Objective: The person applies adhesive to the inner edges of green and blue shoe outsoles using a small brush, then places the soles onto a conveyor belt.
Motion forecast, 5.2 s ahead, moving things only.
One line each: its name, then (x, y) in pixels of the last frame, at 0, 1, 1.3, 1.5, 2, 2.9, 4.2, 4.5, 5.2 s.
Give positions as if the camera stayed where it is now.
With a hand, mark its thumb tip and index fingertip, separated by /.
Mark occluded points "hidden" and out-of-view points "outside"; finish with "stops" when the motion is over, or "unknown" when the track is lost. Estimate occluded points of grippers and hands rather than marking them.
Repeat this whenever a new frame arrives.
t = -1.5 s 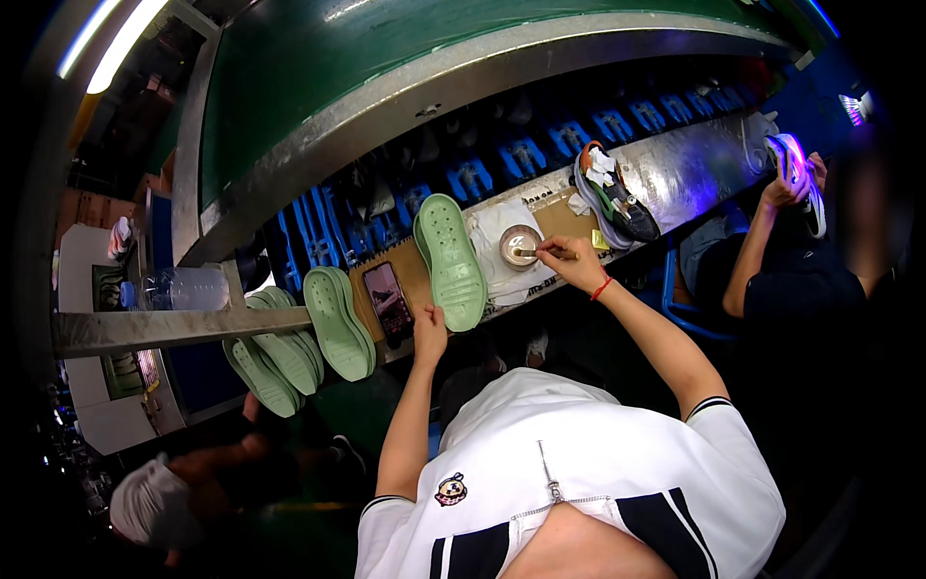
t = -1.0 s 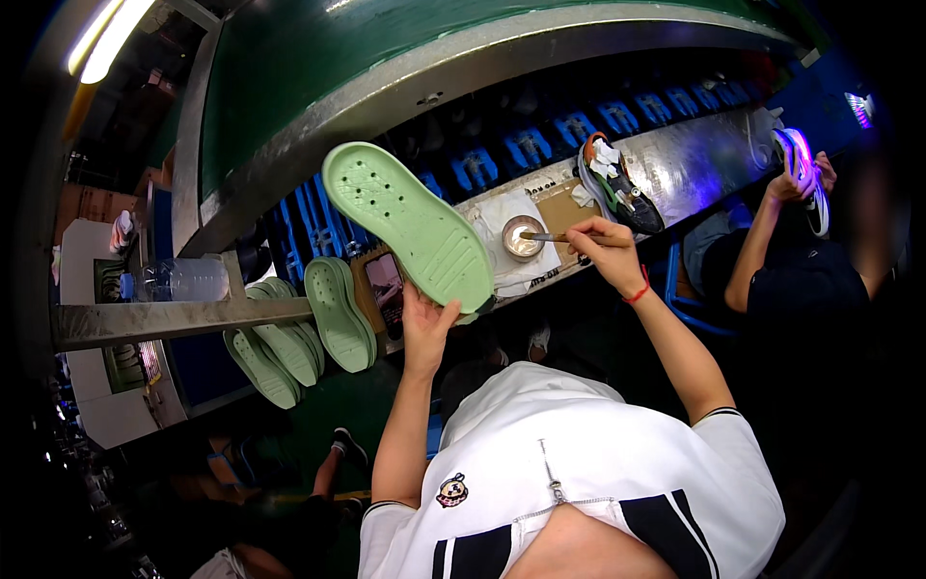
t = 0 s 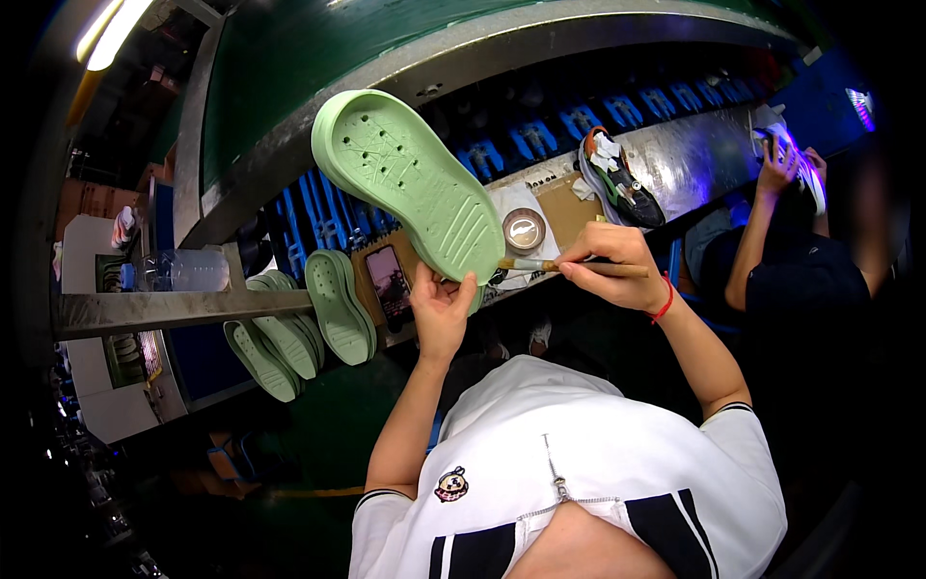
small wooden-handled brush: (570, 268) (576, 268) (629, 234) (670, 236) (593, 267) (560, 230) (572, 254) (568, 264) (584, 251)
green shoe sole: (411, 188) (430, 175) (466, 137) outside hidden hidden hidden hidden hidden
green shoe sole: (339, 307) (339, 307) (339, 307) (339, 307) (339, 307) (340, 291) (410, 178) (413, 175) (428, 155)
left hand: (473, 274)/(451, 249) (482, 267)/(462, 234) (499, 237)/(471, 200) (461, 13)/(448, 6) (396, 265)/(334, 262) (387, 343)/(377, 318) (469, 269)/(446, 246) (472, 269)/(450, 245) (479, 251)/(449, 223)
right hand: (568, 272)/(567, 270) (574, 268)/(576, 264) (636, 237)/(631, 236) (681, 233)/(672, 231) (591, 264)/(588, 264) (555, 232)/(556, 229) (566, 257)/(565, 252) (564, 268)/(564, 263) (585, 247)/(586, 244)

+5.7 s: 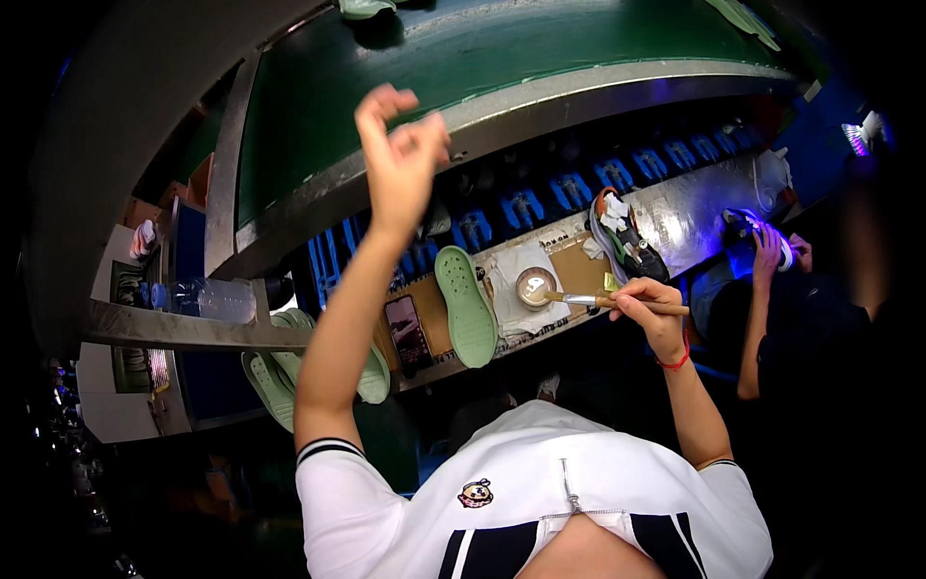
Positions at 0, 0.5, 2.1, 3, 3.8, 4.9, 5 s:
small wooden-handled brush: (616, 303) (569, 326) (562, 341) (627, 296) (535, 344) stops
green shoe sole: (466, 305) (462, 304) (417, 260) hidden hidden hidden hidden
stack of green soles: (289, 362) (289, 362) (289, 362) (289, 362) (307, 375) (388, 383) (416, 350)
left hand: (431, 131)/(390, 106) (458, 351)/(453, 345) (472, 344)/(441, 312) (409, 6)/(424, 13) (308, 411)/(324, 407) (418, 435)/(417, 422) (436, 401)/(437, 388)
right hand: (619, 300)/(613, 300) (571, 322)/(566, 322) (559, 345)/(561, 341) (641, 293)/(634, 293) (534, 337)/(533, 340) stops

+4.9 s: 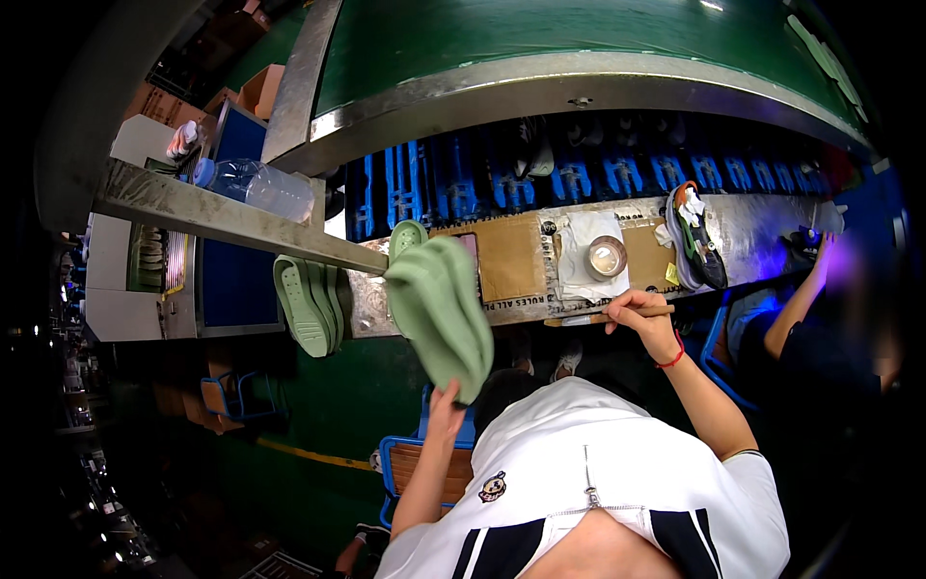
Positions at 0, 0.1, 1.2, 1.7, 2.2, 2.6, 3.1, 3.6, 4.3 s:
small wooden-handled brush: (611, 316) (612, 314) (601, 312) (599, 314) (599, 314) (609, 314) (637, 279) (638, 269) (633, 266)
stack of green soles: (441, 316) (484, 288) (523, 244) stops
stack of green soles: (308, 303) (308, 303) (310, 300) (310, 296) (384, 340) (396, 266) (426, 276) stops
green shoe sole: hidden hidden hidden hidden hidden hidden (386, 275) (428, 244) (554, 229)
left hand: (453, 379)/(453, 366) (483, 347)/(484, 334) (316, 334)/(323, 344) (321, 322)/(329, 325) (395, 393)/(388, 379) (398, 313)/(392, 306) (377, 325)/(370, 317) (461, 329)/(444, 289) (557, 317)/(554, 286)
right hand: (613, 310)/(608, 313) (616, 307)/(610, 310) (605, 304)/(599, 308) (601, 309)/(597, 313) (602, 307)/(597, 311) (613, 307)/(608, 310) (638, 276)/(636, 276) (637, 269)/(636, 267) (630, 265)/(631, 263)

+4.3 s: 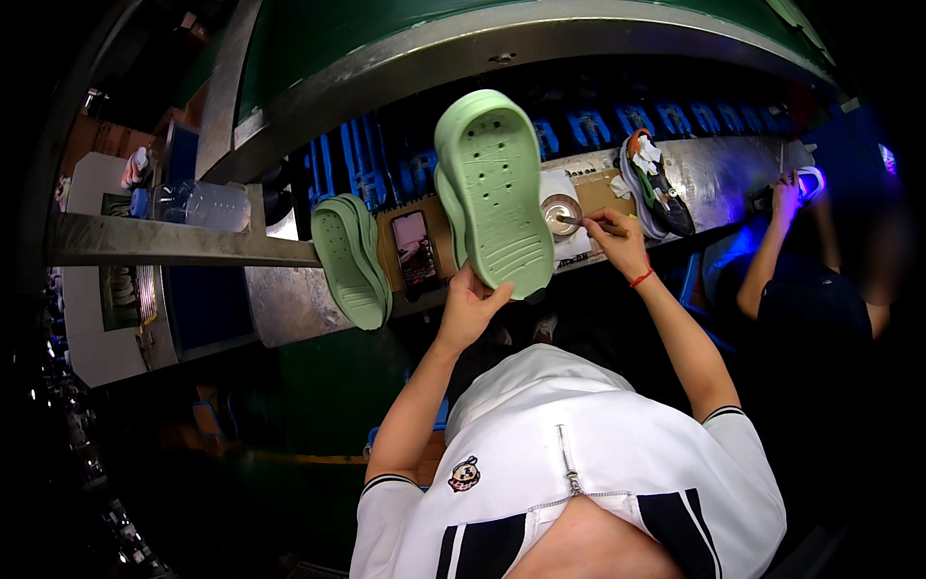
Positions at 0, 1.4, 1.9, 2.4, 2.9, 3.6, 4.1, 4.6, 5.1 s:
small wooden-handled brush: (590, 223) (624, 267) (623, 269) (622, 268) (611, 272) (621, 263) (623, 268) (626, 265) (658, 263)
green shoe sole: (495, 195) (481, 160) (483, 159) (480, 158) (475, 152) (486, 148) (494, 146) (515, 140) outside
left hand: (510, 286)/(504, 255) (519, 252)/(506, 225) stops
right hand: (587, 222)/(588, 220) (629, 261)/(623, 257) (629, 262)/(621, 260) (627, 261)/(621, 259) (609, 269)/(608, 267) (619, 265)/(620, 266) (619, 274)/(622, 272) (637, 263)/(638, 261) (662, 260)/(656, 260)

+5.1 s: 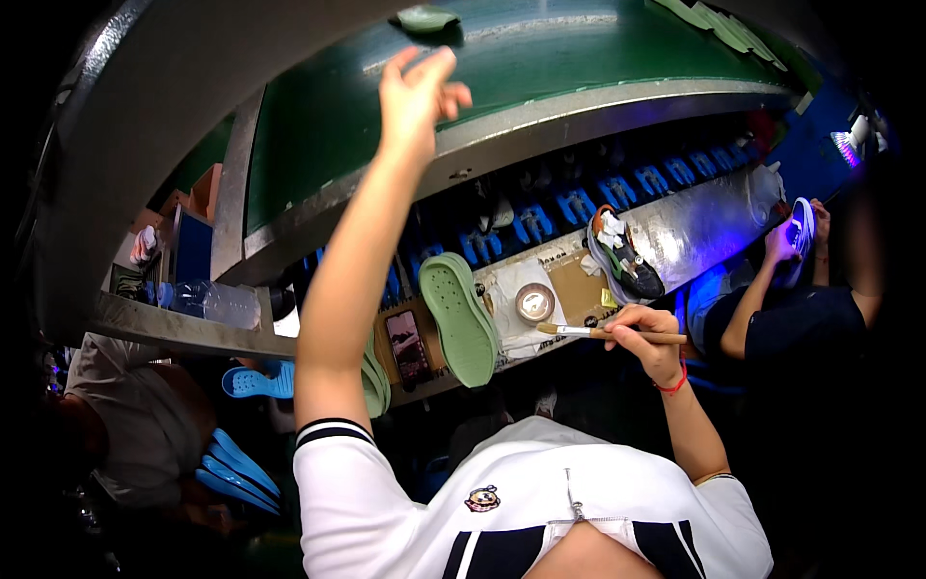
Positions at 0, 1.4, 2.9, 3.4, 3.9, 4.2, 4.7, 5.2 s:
small wooden-handled brush: (612, 334) (559, 367) (599, 337) (584, 335) (554, 315) (553, 313) (561, 311) (553, 351)
green shoe sole: hidden (411, 268) (452, 235) hidden hidden hidden hidden hidden
green shoe sole: hidden (348, 358) (348, 358) (348, 358) (343, 355) (341, 360) (373, 340) (416, 271)
left hand: (447, 69)/(420, 61) (472, 343)/(444, 314) (488, 316)/(455, 281) (439, 207)/(373, 169) (379, 402)/(327, 394) (362, 408)/(329, 399) (416, 397)/(403, 367) (466, 340)/(443, 314)
right hand: (615, 331)/(610, 332) (560, 367)/(561, 366) (601, 336)/(601, 333) (582, 333)/(579, 331) (551, 318)/(554, 311) (548, 315)/(551, 309) (560, 308)/(561, 305) (553, 351)/(552, 348)

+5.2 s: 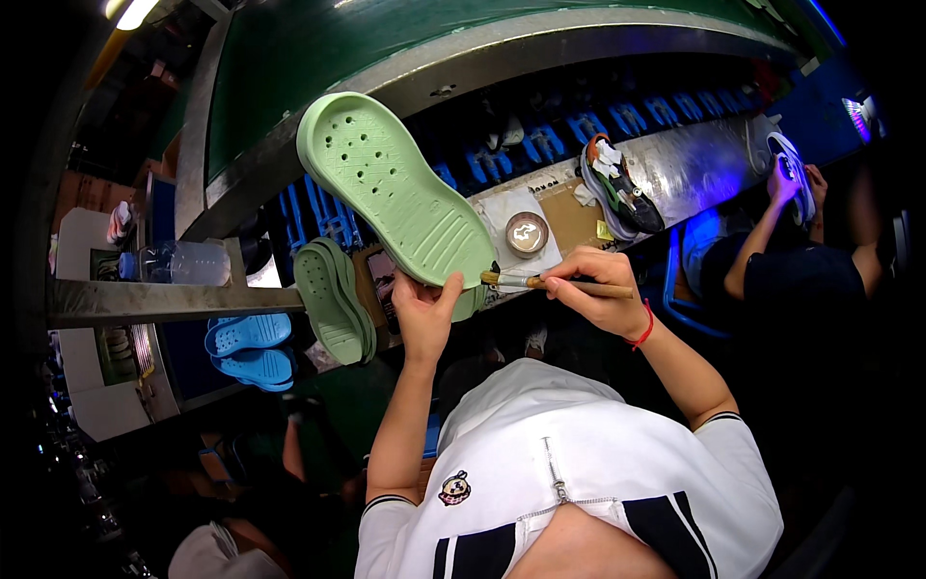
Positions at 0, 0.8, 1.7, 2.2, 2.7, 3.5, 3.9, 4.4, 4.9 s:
small wooden-handled brush: (556, 284) (577, 274) (629, 231) (567, 244) (551, 240) (549, 272) (561, 259) (565, 264) (589, 250)
green shoe sole: (398, 193) (418, 184) outside hidden hidden hidden hidden hidden hidden
green shoe sole: (328, 304) (328, 304) (328, 304) (329, 292) (326, 304) (411, 177) (415, 174) (422, 175) (442, 154)
left hand: (458, 274)/(431, 245) (470, 273)/(444, 244) outside (372, 326)/(312, 334) (328, 352)/(325, 341) (461, 266)/(435, 239) (466, 266)/(439, 239) (471, 267)/(446, 240) (482, 250)/(447, 214)
right hand: (556, 284)/(554, 281) (574, 271)/(575, 267) (640, 227)/(630, 227) (568, 245)/(567, 243) (548, 240)/(549, 237) (550, 271)/(548, 270) (559, 259)/(559, 257) (564, 260)/(566, 259) (588, 247)/(588, 247)

